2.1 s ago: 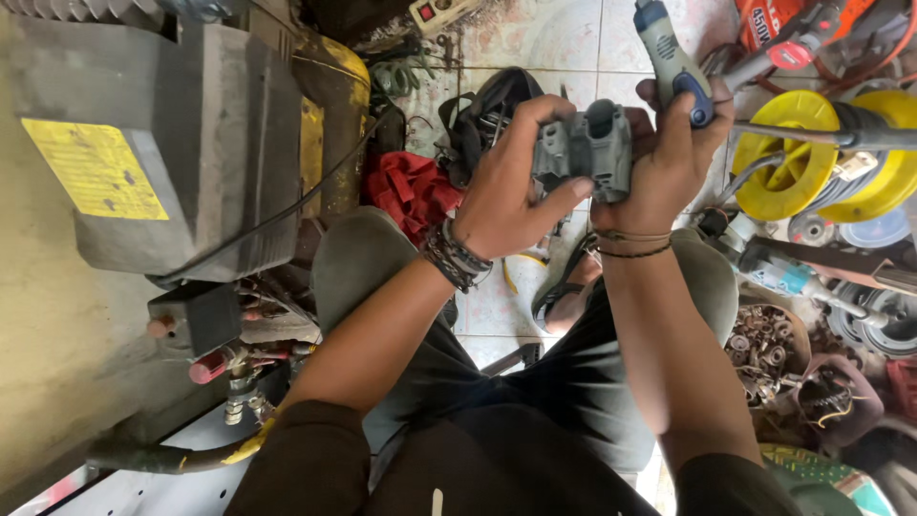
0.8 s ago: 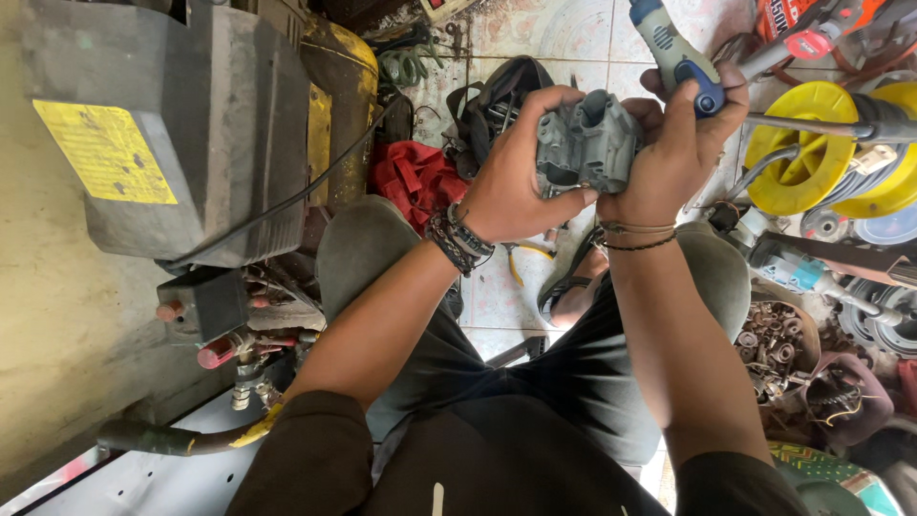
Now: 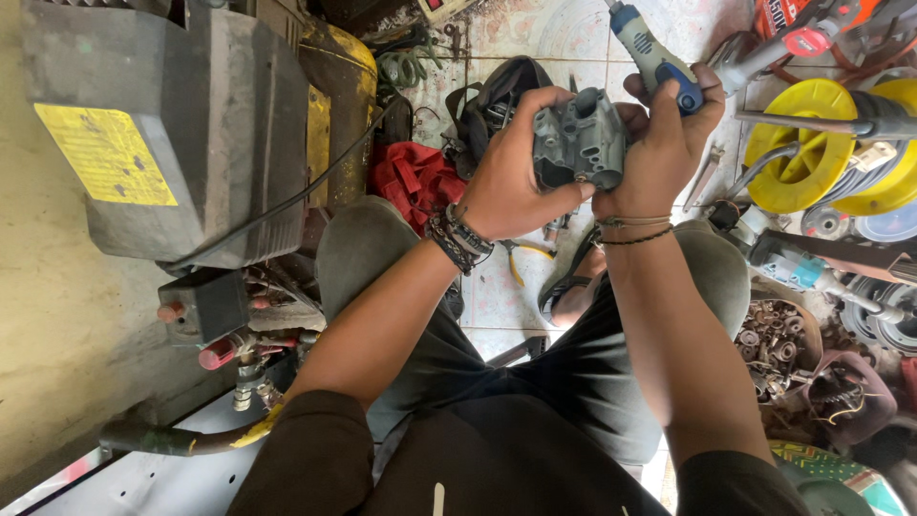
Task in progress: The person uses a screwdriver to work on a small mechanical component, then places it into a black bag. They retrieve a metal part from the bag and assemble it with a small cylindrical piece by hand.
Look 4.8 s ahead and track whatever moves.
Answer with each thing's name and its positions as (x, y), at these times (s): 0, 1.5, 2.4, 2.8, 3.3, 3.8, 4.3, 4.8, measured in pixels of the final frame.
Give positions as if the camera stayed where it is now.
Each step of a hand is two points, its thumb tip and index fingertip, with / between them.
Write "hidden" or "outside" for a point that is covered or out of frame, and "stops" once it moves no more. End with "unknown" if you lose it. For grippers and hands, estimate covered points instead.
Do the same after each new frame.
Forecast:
gray metal carburetor body: (579, 140) (496, 85) (477, 81) (485, 91) stops
blue and gray screwdriver: (652, 54) (704, 87) (641, 135) (608, 150) stops
left hand: (588, 192)/(570, 105) (475, 73)/(480, 76) (468, 85)/(463, 57) (476, 95)/(470, 74) stops
right hand: (677, 95)/(695, 81) (767, 102)/(801, 95) (678, 150)/(717, 140) (602, 165)/(640, 157) (625, 151)/(651, 151) (618, 156)/(645, 150) (619, 161)/(645, 155) (618, 164)/(644, 160)

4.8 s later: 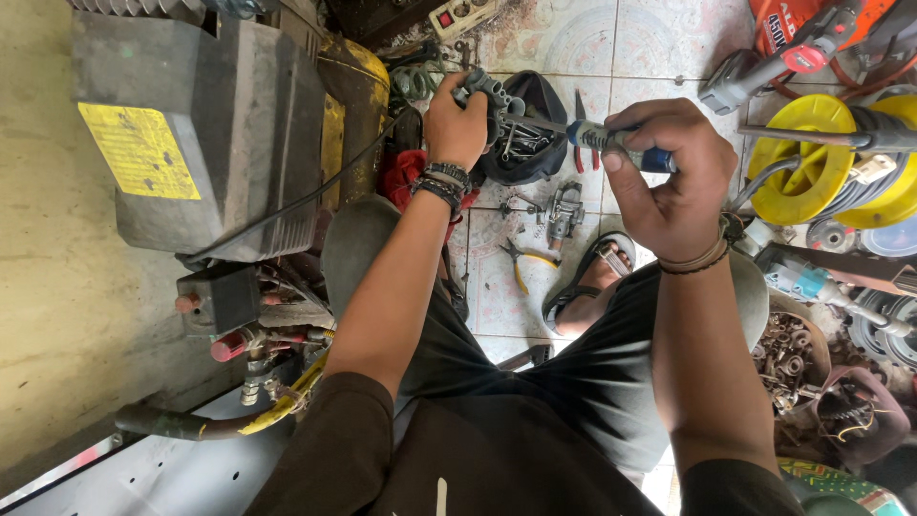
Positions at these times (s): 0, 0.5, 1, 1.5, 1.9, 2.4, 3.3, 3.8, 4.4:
gray metal carburetor body: (489, 97) (488, 100) (485, 95) (473, 90) (478, 91) (460, 95) (458, 87) (498, 159) (482, 161)
blue and gray screwdriver: (602, 139) (600, 141) (611, 131) (604, 128) (614, 118) (598, 119) (645, 92) (587, 172) (568, 179)
left hand: (478, 103)/(477, 84) (478, 106)/(479, 88) (474, 102)/(470, 80) (460, 106)/(451, 79) (466, 103)/(457, 81) (448, 104)/(434, 86) (443, 100)/(428, 84) (507, 155)/(490, 149) (482, 150)/(468, 159)
right hand: (613, 156)/(637, 152) (609, 157)/(633, 153) (624, 138)/(653, 131) (630, 124)/(657, 128) (643, 110)/(670, 114) (605, 123)/(648, 115) (693, 97)/(681, 102) (601, 153)/(601, 158) (584, 162)/(592, 163)

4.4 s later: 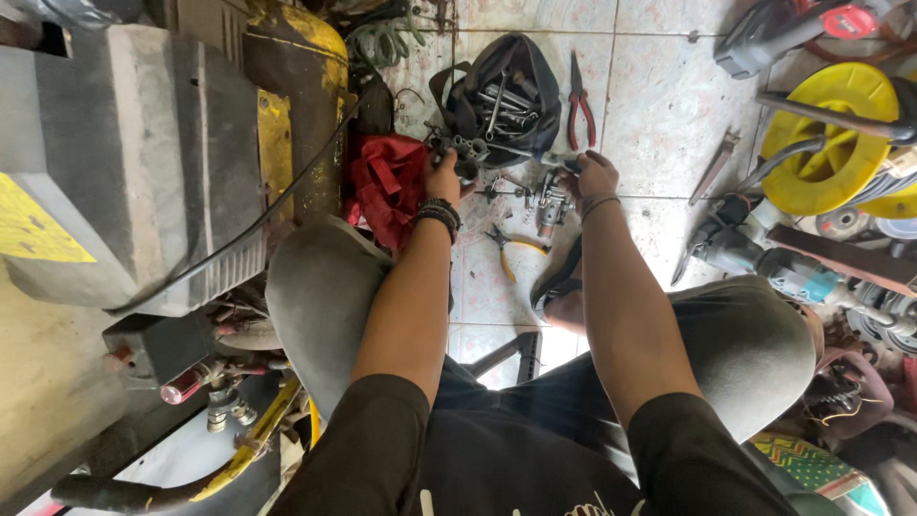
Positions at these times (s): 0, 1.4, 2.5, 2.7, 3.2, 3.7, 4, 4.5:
gray metal carburetor body: (460, 153) (448, 155) (472, 179) (470, 176) (472, 177) (469, 168) stops
blue and gray screwdriver: (562, 162) (564, 140) (543, 58) (544, 55) (538, 37) (529, 44) stops
black fabric tool bag: (506, 97) (506, 97) (506, 97) (506, 97) (506, 97) (507, 113) (510, 122) (504, 117)
left hand: (459, 144)/(445, 149) (446, 166)/(424, 155) (468, 192)/(456, 176) (463, 192)/(453, 177) (468, 194)/(453, 178) (489, 172)/(488, 149) (495, 195)/(487, 172) (485, 174)/(480, 173)
right hand: (578, 151)/(588, 150) (586, 171)/(595, 156) (572, 96)/(584, 102) (562, 97)/(586, 96) (552, 125)/(571, 107) (530, 188)/(518, 169) (519, 192)/(520, 179) (504, 163)/(512, 143)

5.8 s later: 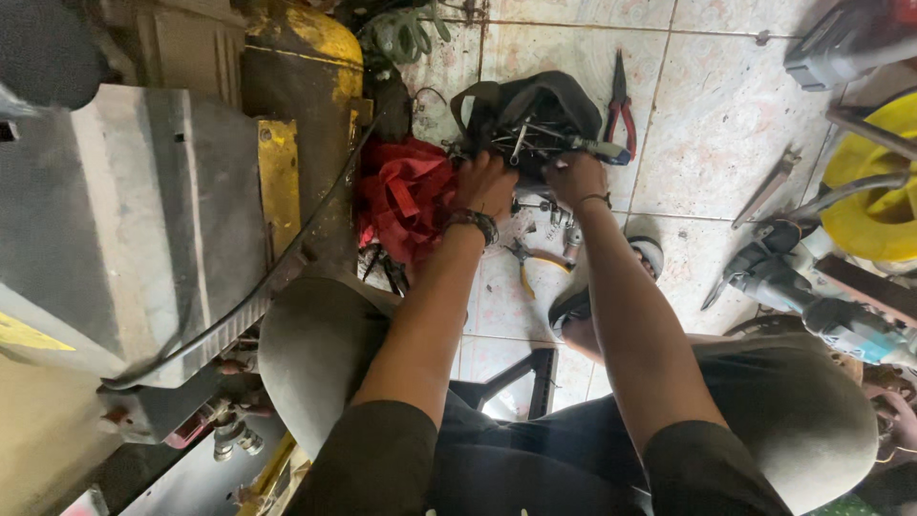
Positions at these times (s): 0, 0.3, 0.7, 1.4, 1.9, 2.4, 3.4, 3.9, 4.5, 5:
blue and gray screwdriver: (595, 148) (595, 148) (595, 148) (595, 148) (595, 148) (595, 148) (590, 130) (546, 130) hidden hidden
black fabric tool bag: (533, 129) (542, 114) (536, 118) (528, 61) (529, 94) (533, 94) (533, 100) (528, 99) stops
left hand: (522, 196)/(518, 185) (514, 141)/(505, 129) (500, 123)/(502, 124) (478, 82)/(479, 79) (482, 133)/(489, 125) (481, 115)/(477, 109) (520, 139)/(509, 139) (521, 162)/(512, 165) (526, 148)/(518, 143) (523, 151)/(506, 154)
right hand: (549, 171)/(553, 170) (565, 152)/(581, 126) (564, 142)/(563, 139) (582, 78)/(577, 60) (536, 176)/(557, 172) (581, 141)/(570, 116) (598, 166)/(602, 144) (551, 152)/(555, 133) (527, 145)/(541, 129) (532, 158)/(542, 138)

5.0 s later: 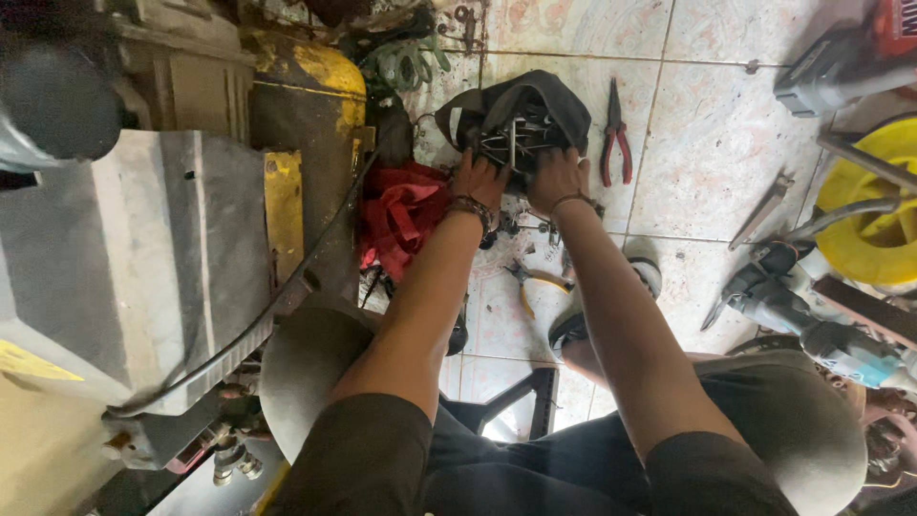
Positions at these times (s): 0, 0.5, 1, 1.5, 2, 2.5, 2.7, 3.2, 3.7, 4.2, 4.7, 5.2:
left hand: (522, 176)/(505, 179) (523, 188)/(511, 178) (527, 191)/(532, 172) (518, 176)/(520, 152) (529, 176)/(522, 167) (524, 170)/(521, 165) (511, 197)/(518, 170) (515, 175)/(513, 177) (514, 186)/(508, 188) (523, 169)/(507, 182) (522, 179)/(512, 173) (510, 150)/(499, 152)
right hand: (531, 183)/(540, 163) (526, 185)/(538, 168) (536, 194)/(531, 187) (543, 170)/(535, 155) (559, 156)/(559, 143) (535, 162)/(544, 157) (537, 177)/(547, 172) (535, 182)/(552, 187) (536, 174)/(551, 187) (561, 160)/(576, 181) (557, 135)/(558, 150) (546, 159)/(549, 150)

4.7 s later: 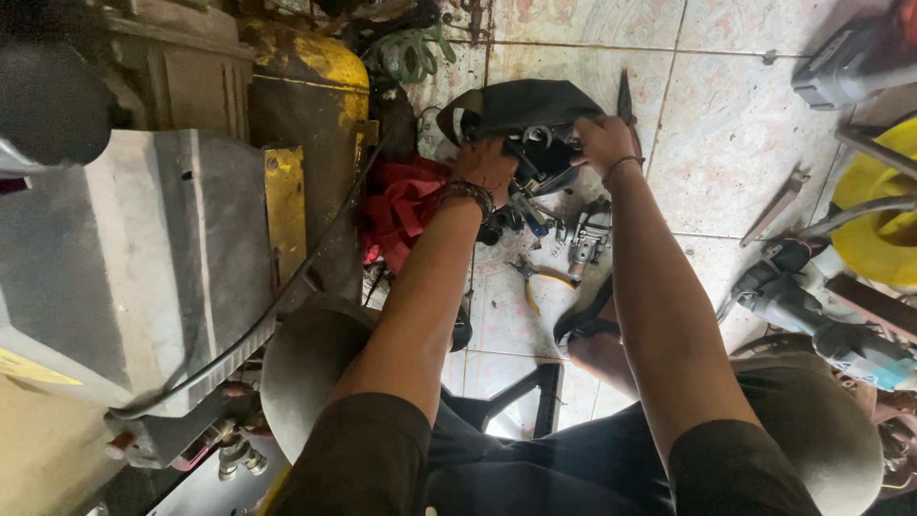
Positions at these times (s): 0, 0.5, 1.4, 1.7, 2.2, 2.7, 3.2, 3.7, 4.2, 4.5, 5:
black fabric tool bag: (530, 132) (527, 131) (534, 109) (534, 115) (531, 117) (527, 126) (524, 133) stops
left hand: (529, 172)/(519, 166) (517, 142)/(506, 144) (518, 103)/(530, 28) (532, 93)/(544, 91) (522, 120)/(523, 73) (520, 148)/(536, 135) (509, 153)/(516, 144) (505, 144)/(504, 140) (512, 153)/(506, 155) (515, 157)/(505, 162) (512, 152)/(496, 161)
right hand: (566, 127)/(567, 143) (555, 151)/(558, 143) (546, 116)/(554, 119) (538, 132)/(538, 96) (556, 133)/(557, 97) (543, 165)/(561, 165) (532, 185)/(543, 170) (537, 176)/(548, 166) (551, 163)/(550, 163) (535, 169)/(539, 162) (539, 183)/(544, 174)

